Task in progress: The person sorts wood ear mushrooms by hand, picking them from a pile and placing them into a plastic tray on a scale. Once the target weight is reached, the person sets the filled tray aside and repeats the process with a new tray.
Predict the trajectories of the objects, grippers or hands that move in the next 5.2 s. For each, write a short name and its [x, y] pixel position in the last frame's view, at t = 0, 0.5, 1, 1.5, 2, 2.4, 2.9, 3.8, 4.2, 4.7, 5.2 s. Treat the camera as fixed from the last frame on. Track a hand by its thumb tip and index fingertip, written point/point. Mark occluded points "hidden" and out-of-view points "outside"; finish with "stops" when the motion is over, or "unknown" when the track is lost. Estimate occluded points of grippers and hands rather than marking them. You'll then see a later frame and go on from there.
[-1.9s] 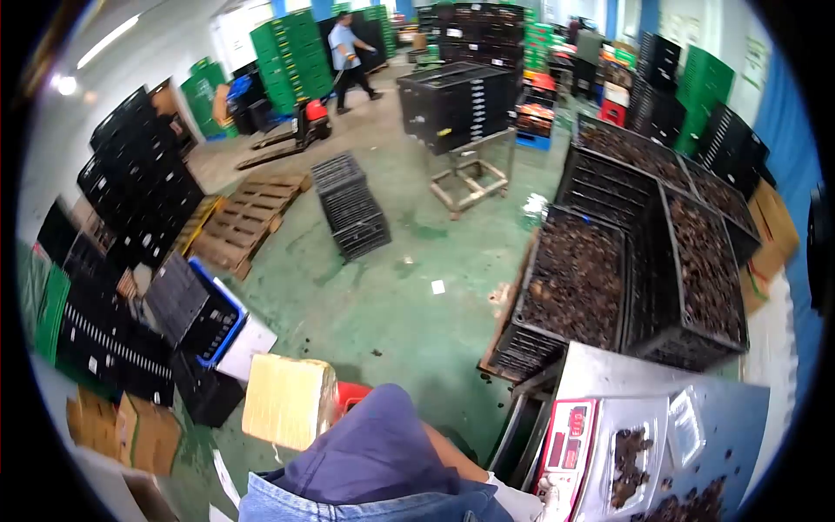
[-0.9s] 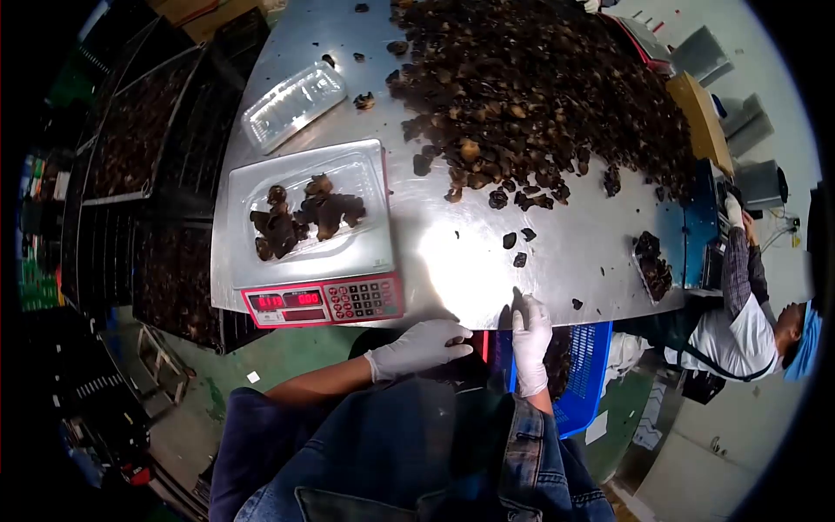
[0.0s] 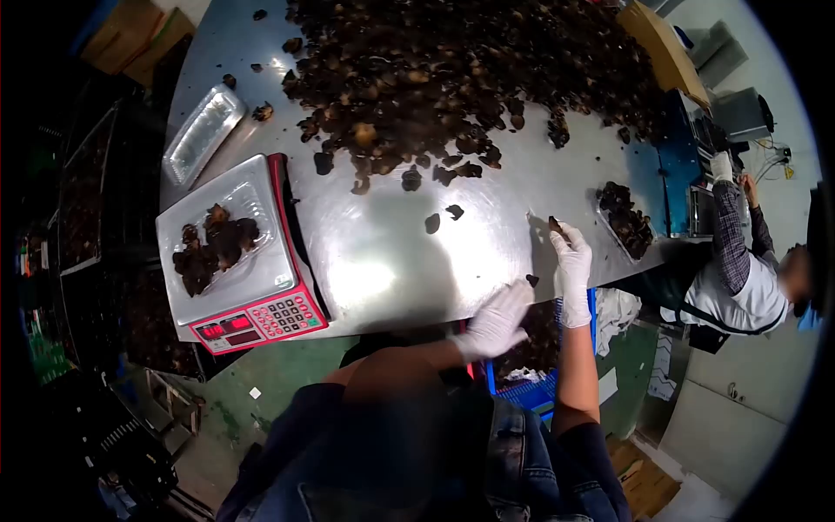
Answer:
handful of dark wood ear mushrooms: hidden hidden hidden hidden [399, 215] [395, 220] [405, 218] [413, 223] [413, 223] [413, 223] [421, 222]
left hand: [526, 337]/[527, 302] [462, 222]/[467, 199] [408, 239]/[397, 212] [412, 231]/[412, 206] [382, 220]/[371, 206] [394, 206]/[387, 188] [386, 194]/[386, 184] [415, 188]/[399, 183] [389, 215]/[377, 205] [401, 195]/[393, 191] [401, 207]/[400, 181]
right hand: [551, 234]/[553, 224] [493, 261]/[498, 246] [467, 194]/[473, 169] [434, 223]/[427, 198] [447, 224]/[444, 196] [441, 229]/[440, 205] [435, 205]/[438, 196] [545, 275]/[551, 276] [412, 169]/[418, 159] [465, 215]/[463, 194] [453, 226]/[452, 219]

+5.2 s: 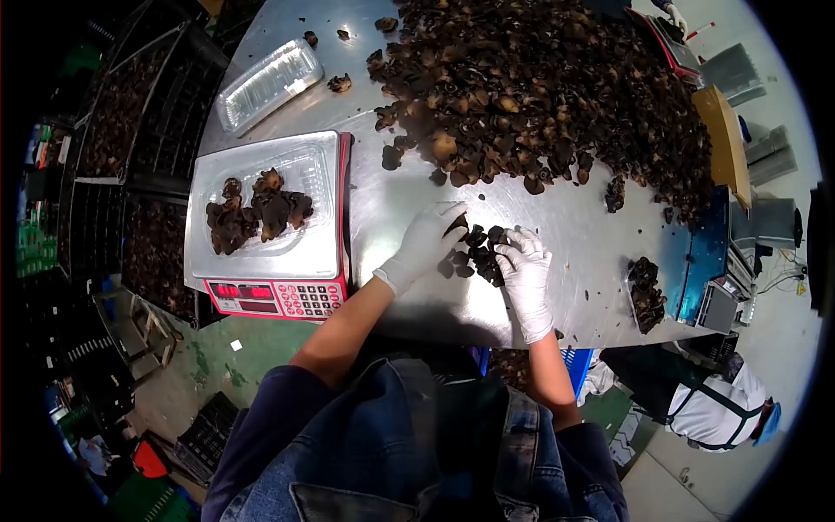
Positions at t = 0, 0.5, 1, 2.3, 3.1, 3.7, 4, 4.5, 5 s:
handful of dark wood ear mushrooms: [479, 252] [479, 246] [491, 244] [242, 201] [241, 200] hidden hidden hidden hidden
small bunch of dark wood ear mushrooms: hidden hidden hidden hidden [516, 230] [516, 247] [520, 252] [518, 253] [323, 189]
left hand: [461, 229]/[467, 204] [458, 267]/[453, 206] [483, 248]/[488, 222] [227, 208]/[219, 186] [415, 283]/[420, 264] [456, 242]/[456, 228] [492, 245]/[503, 220] [490, 244]/[498, 234] [270, 204]/[261, 188]
right hand: [501, 260]/[502, 254] [531, 324]/[570, 277] [493, 256]/[498, 227] [251, 158]/[248, 157] [510, 255]/[540, 229] [506, 270]/[541, 242] [521, 268]/[532, 253] [517, 270]/[536, 244] [358, 204]/[352, 161]

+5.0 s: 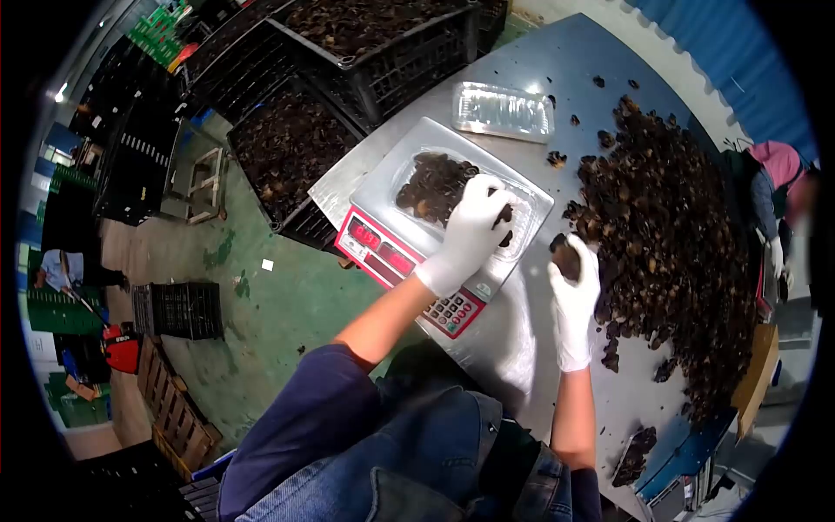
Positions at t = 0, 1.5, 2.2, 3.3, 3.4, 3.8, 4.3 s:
small bunch of dark wood ear mushrooms: [532, 238] [503, 205] hidden hidden hidden hidden hidden
left hand: [501, 218]/[512, 204] [403, 164]/[396, 145] [408, 167]/[414, 149] [445, 183]/[456, 162] [440, 180]/[448, 159] [416, 171]/[420, 151] [447, 192]/[450, 153]
right hand: [550, 267]/[570, 238] [543, 219]/[562, 203] [540, 234]/[547, 215] [520, 218]/[517, 199] [522, 218]/[521, 199] [509, 199]/[496, 180] [462, 201]/[464, 172]

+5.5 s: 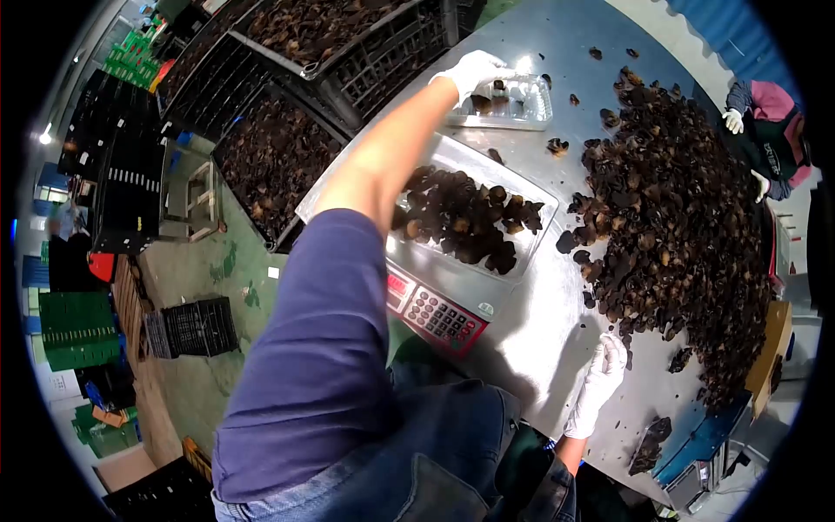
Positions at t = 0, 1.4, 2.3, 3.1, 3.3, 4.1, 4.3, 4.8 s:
clear plastic tray of mushrooms: [467, 214] [467, 214] [467, 214] [613, 400] [606, 447] [647, 447] stops
few brown wood ear mushroom pieces: [496, 97] [518, 97] stops
left hand: [508, 76]/[504, 70] [423, 186]/[425, 173] [389, 159]/[382, 142] [612, 370]/[628, 358] [627, 418]/[636, 411] [581, 485]/[598, 475] [554, 505]/[571, 502] [580, 399]/[605, 377]
right hand: [598, 349]/[602, 339] [535, 233]/[548, 211] [545, 253]/[562, 225] [634, 448]/[636, 434] [613, 485]/[612, 475] [621, 495]/[624, 495] [641, 473]/[649, 470] [690, 405]/[691, 401]

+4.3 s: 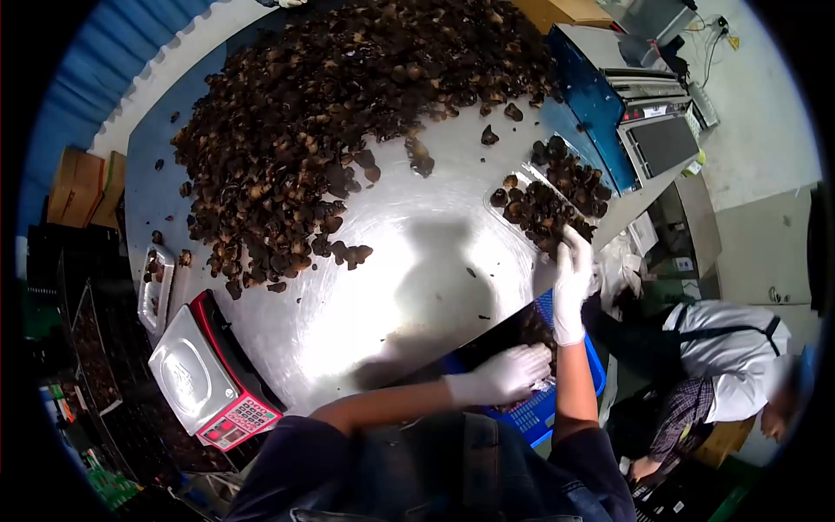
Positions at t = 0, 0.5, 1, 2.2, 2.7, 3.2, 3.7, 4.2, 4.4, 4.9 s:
left hand: [527, 388]/[543, 362] [387, 319]/[369, 284] [386, 317]/[370, 284] [387, 317]/[371, 284] [384, 314]/[370, 284] [249, 302]/[232, 282] [156, 309]/[160, 307] [162, 310]/[162, 308] [163, 308]/[163, 307] [156, 312]/[155, 312]
right hand: [561, 245]/[566, 228] [497, 144]/[492, 140] [511, 160]/[511, 142] [464, 144]/[463, 137] [414, 248]/[417, 219] [493, 343]/[487, 312] [272, 321]/[256, 308] [233, 292]/[215, 274] [248, 242]/[236, 222] [265, 257]/[255, 234]

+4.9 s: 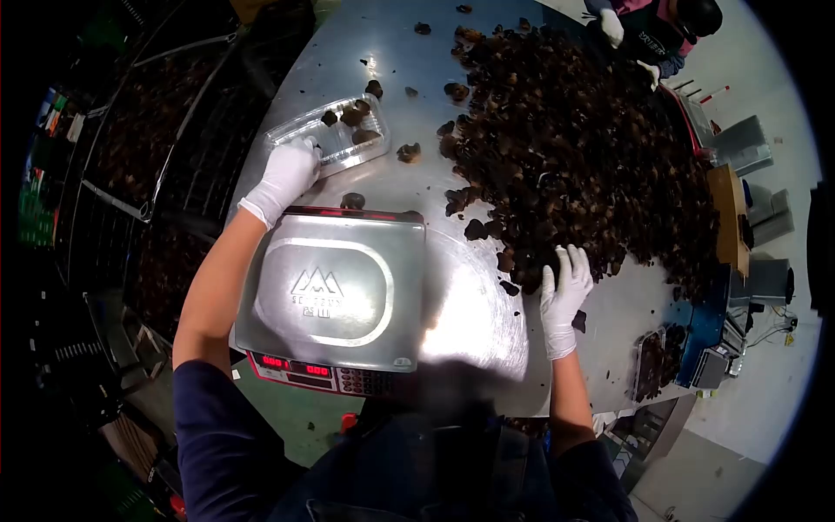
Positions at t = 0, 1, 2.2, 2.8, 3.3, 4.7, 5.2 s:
clear plastic tray: [327, 137] [328, 271] [334, 282] stops
few brown wood ear mushroom pieces: [354, 123] [346, 265] [346, 279] stops
loose cluster of dark wood ear mushrooms: hidden [565, 319] [563, 331] [532, 325] [529, 336] [526, 339] [515, 342]
left hand: [313, 164]/[309, 163] [297, 327]/[296, 323] [530, 382]/[527, 342] [515, 363]/[496, 327] [505, 345]/[485, 310] [460, 326]/[457, 304] [476, 319]/[483, 309]
right hand: [544, 268]/[558, 246] [586, 327]/[604, 310] [546, 358]/[554, 338] [518, 357]/[515, 346] [554, 358]/[559, 341] [580, 400]/[578, 389] [540, 320]/[551, 302]

